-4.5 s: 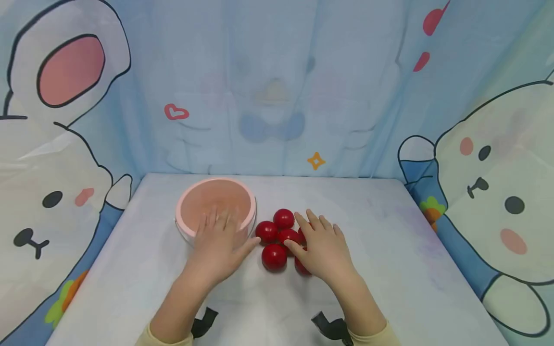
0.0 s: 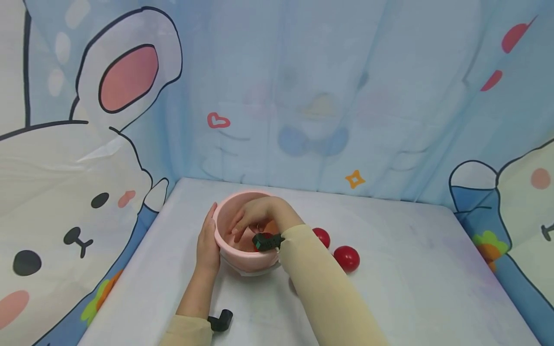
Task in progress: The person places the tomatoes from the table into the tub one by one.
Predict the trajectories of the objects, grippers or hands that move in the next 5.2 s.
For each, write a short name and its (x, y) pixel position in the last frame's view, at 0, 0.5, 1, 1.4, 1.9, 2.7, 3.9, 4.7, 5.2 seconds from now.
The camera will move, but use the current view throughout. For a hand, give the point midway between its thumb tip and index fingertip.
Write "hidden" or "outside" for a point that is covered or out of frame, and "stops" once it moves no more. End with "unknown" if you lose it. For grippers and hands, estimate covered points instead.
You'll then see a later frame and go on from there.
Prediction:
red tomato: (246, 238) (258, 238) stops
red tomato: (346, 259) (346, 259) (346, 259) (346, 259) (348, 259) (355, 236) (276, 194) (236, 228) (236, 236)
right hand: (248, 232) (283, 204) (356, 234) (359, 252) (360, 253) (371, 230) (292, 186) (248, 223) (249, 233)

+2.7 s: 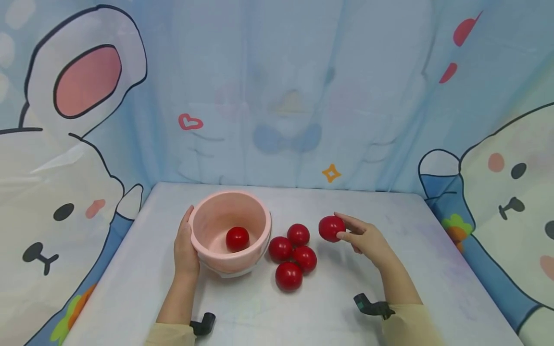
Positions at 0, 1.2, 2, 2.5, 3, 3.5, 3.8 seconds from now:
red tomato: (332, 228) (250, 192) (213, 230) (215, 238) (216, 240) (236, 249) (236, 249)
right hand: (348, 221) (267, 183) (226, 223) (228, 233) (230, 233) (232, 216) (256, 199)

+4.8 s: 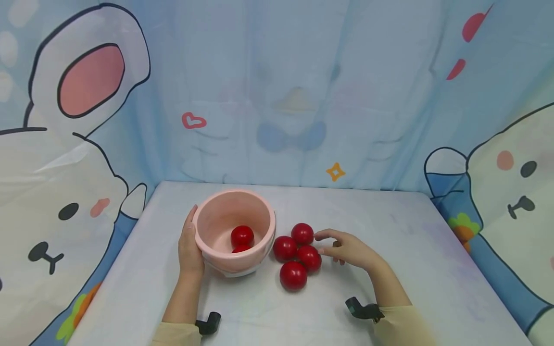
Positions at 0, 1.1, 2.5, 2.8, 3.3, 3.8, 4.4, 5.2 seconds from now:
red tomato: (309, 259) (309, 260) (314, 251) (321, 238) (332, 213) (317, 202) (283, 187) (234, 196)
right hand: (330, 242) (327, 253) (332, 245) (340, 233) (350, 209) (338, 198) (304, 182) (253, 190)

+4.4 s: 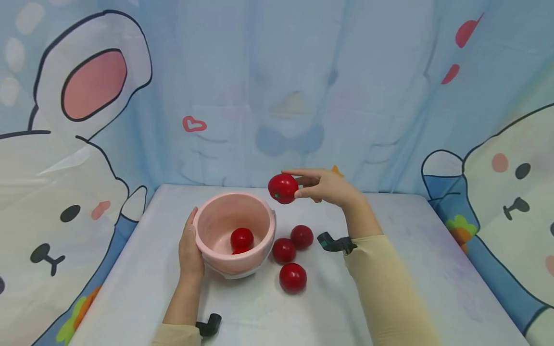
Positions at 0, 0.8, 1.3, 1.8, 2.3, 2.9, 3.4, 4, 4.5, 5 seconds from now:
red tomato: (283, 188) (235, 197) (219, 217) (216, 232) (221, 241) (221, 248) stops
right hand: (304, 183) (253, 192) (235, 210) (230, 226) (235, 233) (235, 230) (238, 213) (299, 206) (319, 229) (320, 231)

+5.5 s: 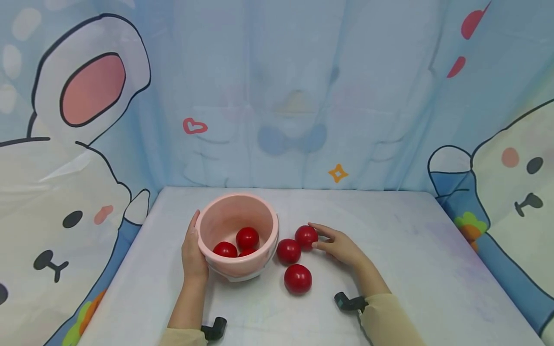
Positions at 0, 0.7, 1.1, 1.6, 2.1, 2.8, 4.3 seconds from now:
red tomato: (306, 237) (308, 238) (310, 230) (314, 209) (311, 195) (280, 188) (220, 220)
right hand: (324, 232) (325, 232) (327, 225) (333, 204) (332, 190) (302, 182) (236, 214)

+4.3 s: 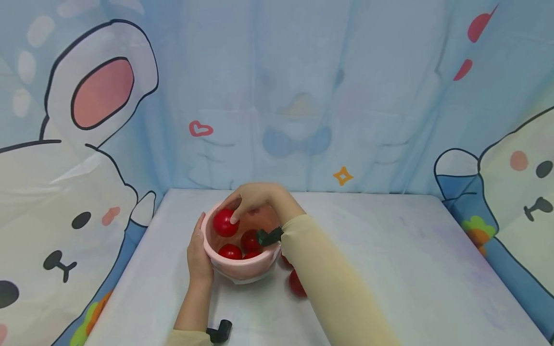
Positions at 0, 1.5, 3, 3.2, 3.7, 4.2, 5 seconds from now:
red tomato: (226, 222) (233, 235) stops
red tomato: (286, 259) (286, 259) (286, 259) (286, 259) (295, 254) (295, 254) (300, 229)
right hand: (241, 216) (241, 222) (304, 244) (304, 245) (308, 248) (308, 248) (315, 223)

